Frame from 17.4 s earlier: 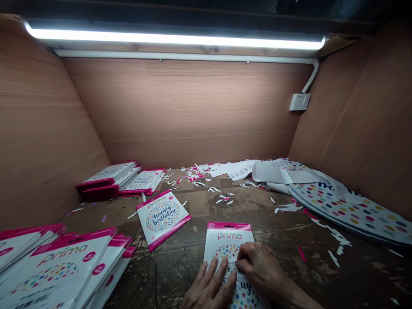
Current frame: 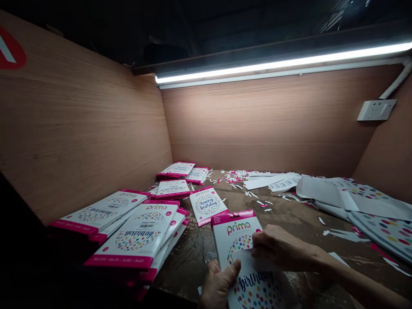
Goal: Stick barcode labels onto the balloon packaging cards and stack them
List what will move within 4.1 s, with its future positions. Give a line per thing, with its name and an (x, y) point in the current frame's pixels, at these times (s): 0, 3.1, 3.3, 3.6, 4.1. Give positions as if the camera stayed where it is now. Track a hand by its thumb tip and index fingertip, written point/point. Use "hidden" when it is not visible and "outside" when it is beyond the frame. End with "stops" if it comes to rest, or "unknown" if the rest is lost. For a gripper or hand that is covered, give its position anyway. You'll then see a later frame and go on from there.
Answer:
pink and white balloon packaging card: (248, 264) (283, 233) (290, 251) (295, 259) (287, 267)
blank white label: (248, 261) (281, 219) (289, 237) (237, 249) (239, 247)
right hand: (256, 252)/(268, 255) (302, 216)/(289, 216) (308, 235)/(296, 235) (313, 253)/(305, 258) (300, 260)/(296, 274)

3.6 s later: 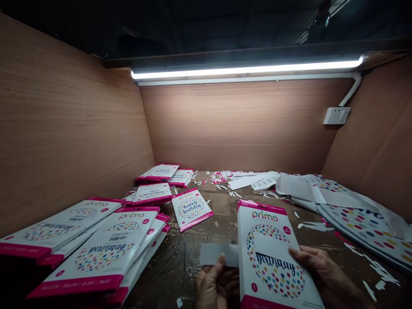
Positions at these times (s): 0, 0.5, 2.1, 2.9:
pink and white balloon packaging card: (274, 257) (267, 266) (255, 263) (257, 266)
blank white label: (219, 254) (221, 252) (249, 265) (253, 266)
left hand: (228, 258)/(221, 266) (220, 247)/(221, 251) (242, 297)/(245, 282) (240, 297)/(246, 281)
right hand: (289, 250)/(282, 255) (279, 257)/(275, 272) (265, 293)/(248, 275) (279, 293)/(259, 263)

